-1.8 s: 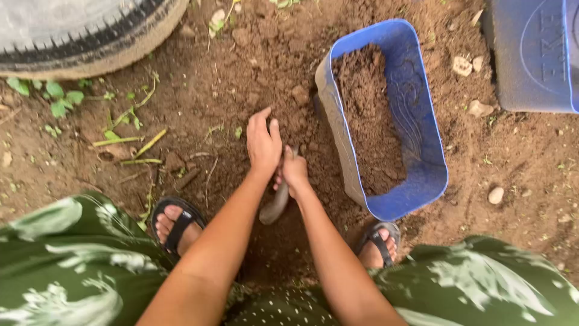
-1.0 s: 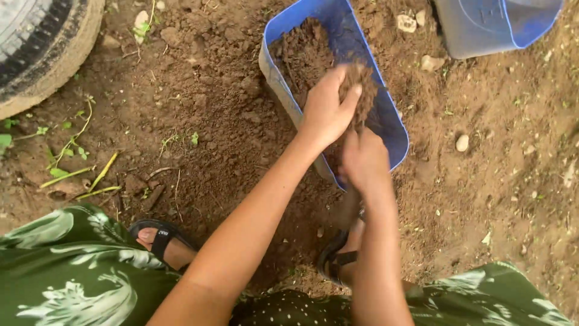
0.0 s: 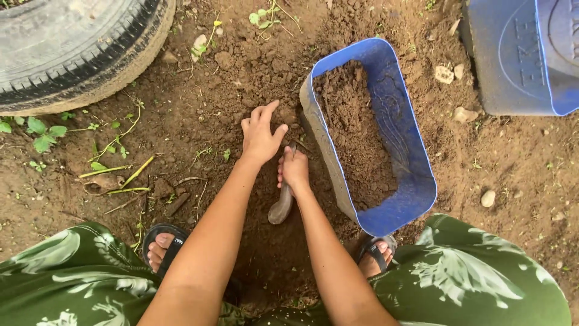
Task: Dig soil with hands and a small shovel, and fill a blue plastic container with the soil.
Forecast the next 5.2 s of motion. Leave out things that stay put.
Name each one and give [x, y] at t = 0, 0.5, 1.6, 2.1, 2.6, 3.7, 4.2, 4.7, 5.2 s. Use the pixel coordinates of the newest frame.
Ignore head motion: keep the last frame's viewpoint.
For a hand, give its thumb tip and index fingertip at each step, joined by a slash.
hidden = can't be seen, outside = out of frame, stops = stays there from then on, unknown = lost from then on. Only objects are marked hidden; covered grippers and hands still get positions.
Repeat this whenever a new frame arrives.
small knife-like shovel with wooden handle: [289, 172] [286, 117] [383, 122] [372, 130] [342, 124] [222, 113] [267, 137] [243, 167] [245, 166]
leafy weed sprig with yellow bud: [203, 47] [203, 47] [203, 47] [203, 47] [203, 47] [175, 63] [152, 96] [89, 129] [89, 129]
left hand: [285, 130]/[276, 103] [276, 65]/[276, 30] [373, 48]/[366, 43] [378, 110]/[358, 112] [216, 45]/[191, 7] [196, 83]/[176, 52] [115, 86]/[113, 75] [230, 106]/[221, 82] [228, 110]/[217, 85]
right hand: [286, 146]/[282, 159] [282, 98]/[270, 99] [370, 140]/[390, 123] [360, 144]/[379, 127] [337, 125]/[328, 116] [237, 120]/[219, 91] [265, 139]/[266, 119] [243, 153]/[234, 165] [237, 144]/[231, 150]

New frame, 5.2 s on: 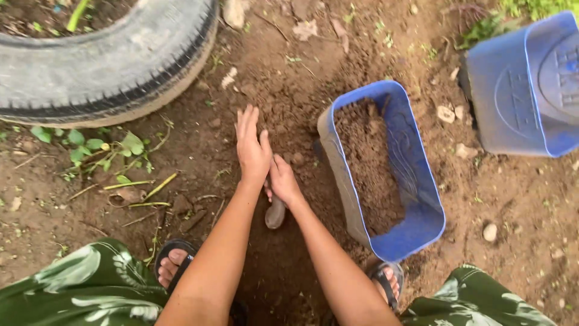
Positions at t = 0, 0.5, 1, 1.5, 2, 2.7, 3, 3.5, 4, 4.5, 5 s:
small knife-like shovel with wooden handle: [274, 179] [400, 173] [432, 189] [402, 171] [308, 163] [340, 144] [423, 190] [306, 201] [295, 181] [374, 147] [413, 168]
left hand: [263, 129]/[255, 108] [426, 116]/[403, 97] [427, 148]/[412, 149] [383, 105]/[393, 86] [300, 123]/[278, 94] [339, 85]/[329, 75] [425, 142]/[435, 135] [286, 134]/[278, 116] [291, 147]/[274, 122] [391, 84]/[373, 72] [394, 137]/[406, 117]
right hand: [269, 159]/[262, 164] [400, 163]/[395, 172] [426, 188]/[433, 188] [400, 173]/[394, 174] [313, 141]/[308, 149] [341, 139]/[340, 138] [415, 189]/[426, 187] [309, 186]/[299, 196] [291, 163]/[287, 171] [373, 143]/[364, 151] [410, 172]/[404, 173]

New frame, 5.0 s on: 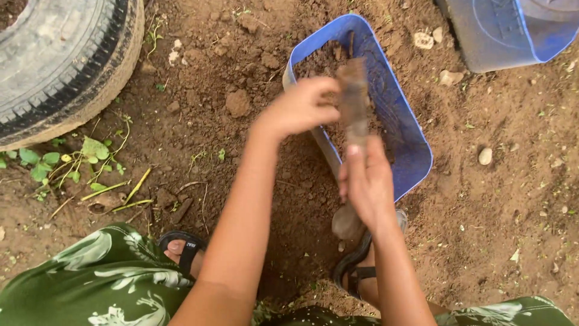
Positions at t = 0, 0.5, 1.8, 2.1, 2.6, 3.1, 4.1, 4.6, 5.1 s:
small knife-like shovel with wooden handle: [356, 140] [276, 208] [380, 142] [296, 197] [290, 224] [277, 215] [363, 142] [369, 129] [378, 118]
left hand: [337, 108]/[346, 83] [230, 137]/[222, 121] [347, 77]/[350, 68] [249, 109]/[248, 110] [278, 161]/[264, 144] [271, 170]/[260, 149] [354, 96]/[359, 83] [358, 87]/[339, 93] [331, 45]/[324, 37]
right hand: [351, 146]/[348, 147] [270, 187]/[264, 199] [368, 147]/[382, 138] [291, 187]/[290, 197] [282, 208]/[277, 213] [269, 193]/[267, 205] [354, 146]/[370, 134] [382, 141]/[375, 133] [376, 143]/[381, 136]

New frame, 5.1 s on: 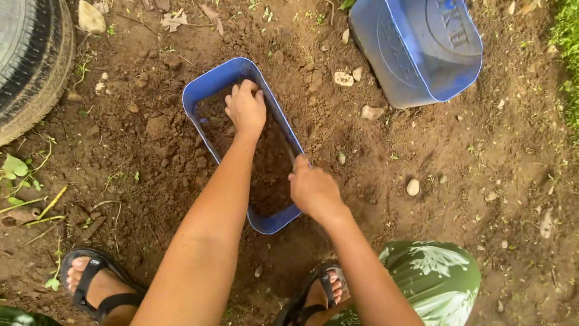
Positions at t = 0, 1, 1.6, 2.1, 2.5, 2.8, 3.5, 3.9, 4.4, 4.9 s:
small knife-like shovel with wooden handle: [295, 156] [269, 145] [244, 123] [320, 178] [319, 191] [346, 237] [317, 314] [318, 295] [315, 282] [258, 193]
left hand: [262, 94]/[255, 88] [254, 170]/[232, 147] [263, 184]/[254, 161] [290, 188]/[275, 174] [307, 197]/[293, 187] [318, 201]/[269, 178] [298, 254]/[305, 244] [297, 249]/[293, 225] [317, 239]/[305, 217] [225, 135]/[219, 136]
right hand: [293, 178]/[301, 171] [276, 152]/[270, 143] [253, 128]/[258, 129] [314, 184]/[311, 173] [314, 187]/[316, 184] [341, 230]/[342, 223] [322, 290]/[317, 291] [320, 266]/[312, 273] [309, 264]/[307, 264] [257, 204]/[267, 191]

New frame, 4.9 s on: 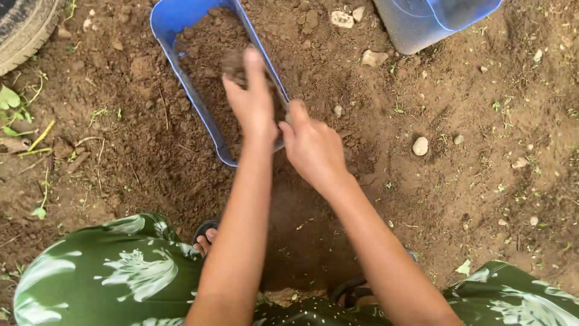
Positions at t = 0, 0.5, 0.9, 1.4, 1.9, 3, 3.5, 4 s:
small knife-like shovel with wooden handle: [288, 116] [352, 161] [481, 251] [476, 257] [507, 266] [546, 276] [543, 250] [491, 228]
left hand: [253, 54]/[246, 62] [321, 112]/[306, 81] [410, 215]/[410, 204] [432, 229]/[428, 221] [516, 238]/[530, 220] [482, 190]/[491, 180] [508, 209]/[513, 213] [470, 187]/[469, 190]
right hand: [287, 127]/[297, 115] [346, 166]/[357, 156] [479, 246]/[485, 242] [471, 252]/[486, 259] [506, 267]/[515, 263] [547, 269]/[541, 277] [541, 245]/[529, 252] [490, 227]/[488, 231]

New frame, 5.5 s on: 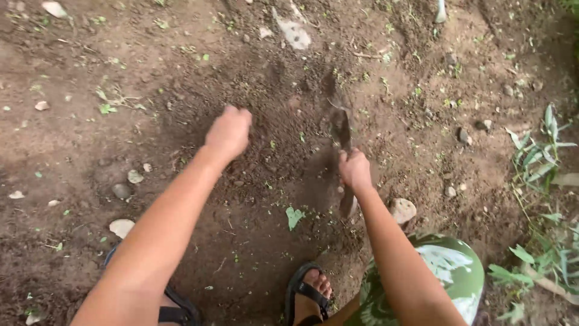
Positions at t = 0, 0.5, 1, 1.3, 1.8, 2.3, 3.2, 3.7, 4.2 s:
small knife-like shovel with wooden handle: [346, 158] [316, 193] [297, 204] [289, 180] [307, 153] [326, 124] [264, 155] [123, 233] outside
left hand: [247, 131]/[251, 127] [284, 159]/[298, 146] [258, 142]/[228, 109] [248, 149]/[239, 129] [229, 137]/[240, 129] [223, 119]/[207, 95] [208, 123]/[206, 129] outside outside
right hand: [341, 150]/[344, 156] [323, 179]/[316, 186] [296, 179]/[291, 188] [283, 170]/[290, 174] [309, 151]/[313, 155] [323, 112]/[321, 124] [265, 148]/[264, 137] [121, 226]/[110, 217] outside

